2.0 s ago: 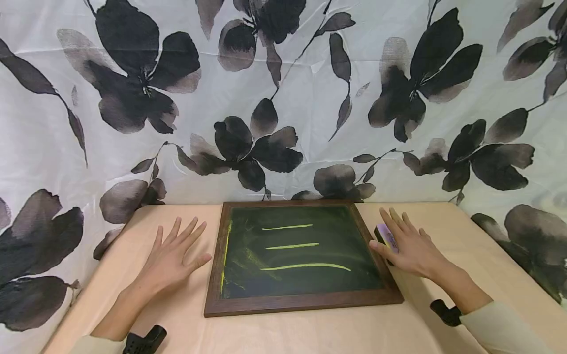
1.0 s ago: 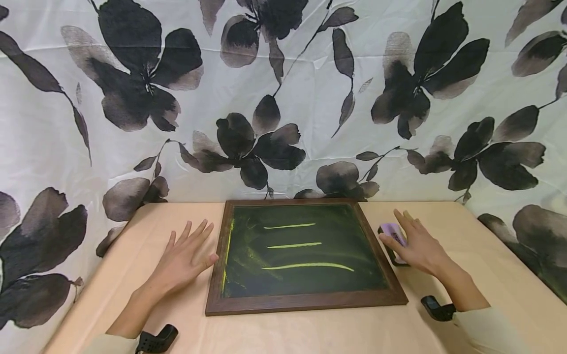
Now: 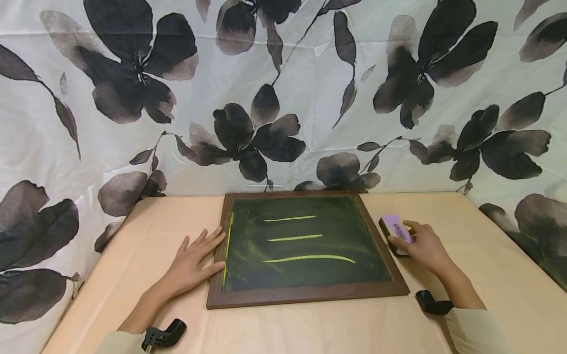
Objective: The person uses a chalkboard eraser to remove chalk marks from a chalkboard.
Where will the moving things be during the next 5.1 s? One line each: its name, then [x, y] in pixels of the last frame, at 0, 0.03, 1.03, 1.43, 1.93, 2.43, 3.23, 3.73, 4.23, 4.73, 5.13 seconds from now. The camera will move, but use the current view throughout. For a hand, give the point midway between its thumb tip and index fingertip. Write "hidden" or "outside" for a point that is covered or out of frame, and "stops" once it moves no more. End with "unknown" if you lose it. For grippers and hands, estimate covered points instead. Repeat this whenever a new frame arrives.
purple chalkboard eraser: [396, 234] [396, 234] [396, 227] [373, 224] [352, 219] [341, 213] [306, 209] [272, 210] [260, 213] [279, 210] [324, 207]
right hand: [405, 230] [405, 230] [406, 231] [385, 225] [363, 219] [350, 216] [314, 219] [281, 221] [269, 221] [289, 214] [334, 211]

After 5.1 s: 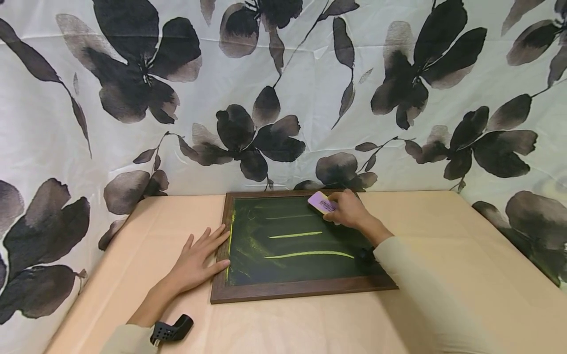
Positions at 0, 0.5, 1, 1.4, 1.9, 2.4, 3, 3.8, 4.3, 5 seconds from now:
purple chalkboard eraser: [323, 205] [340, 205] [322, 209] [292, 210] [265, 212] [291, 207] [334, 205] [340, 218] [312, 219] [257, 222]
right hand: [332, 208] [349, 207] [330, 211] [300, 213] [275, 216] [300, 210] [346, 209] [349, 222] [321, 228] [267, 232]

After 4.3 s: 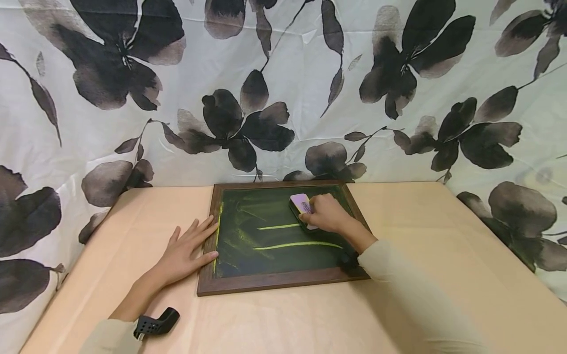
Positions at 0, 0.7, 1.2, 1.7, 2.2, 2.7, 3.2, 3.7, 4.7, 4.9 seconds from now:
purple chalkboard eraser: [302, 207] [247, 211] [255, 212] [313, 201] [335, 200] [320, 202] [284, 208] [251, 216] [308, 215] [327, 220]
right hand: [311, 217] [256, 221] [266, 216] [323, 203] [345, 208] [328, 208] [291, 211] [259, 220] [316, 218] [335, 223]

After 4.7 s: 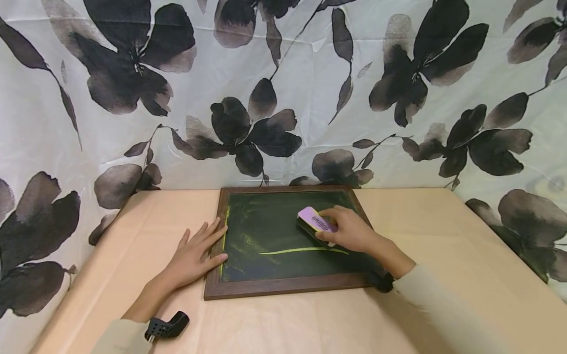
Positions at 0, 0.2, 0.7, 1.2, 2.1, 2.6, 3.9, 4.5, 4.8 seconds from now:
purple chalkboard eraser: [315, 223] [334, 229] [354, 239] [349, 239] [300, 235] [261, 239] [346, 241] [357, 241] [347, 239]
right hand: [323, 227] [342, 231] [362, 242] [357, 241] [306, 239] [268, 243] [353, 244] [363, 244] [354, 242]

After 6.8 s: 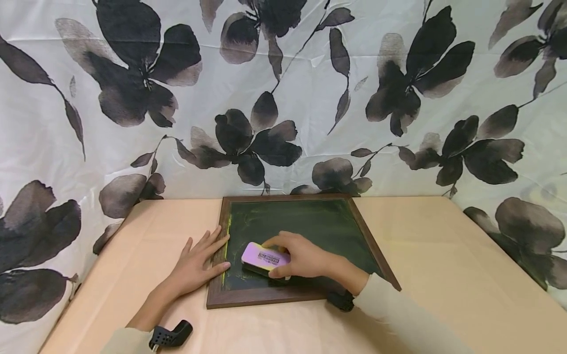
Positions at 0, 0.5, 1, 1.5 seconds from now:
purple chalkboard eraser: [265, 260] [337, 220] [391, 225] [392, 234]
right hand: [273, 261] [343, 222] [400, 224] [401, 234]

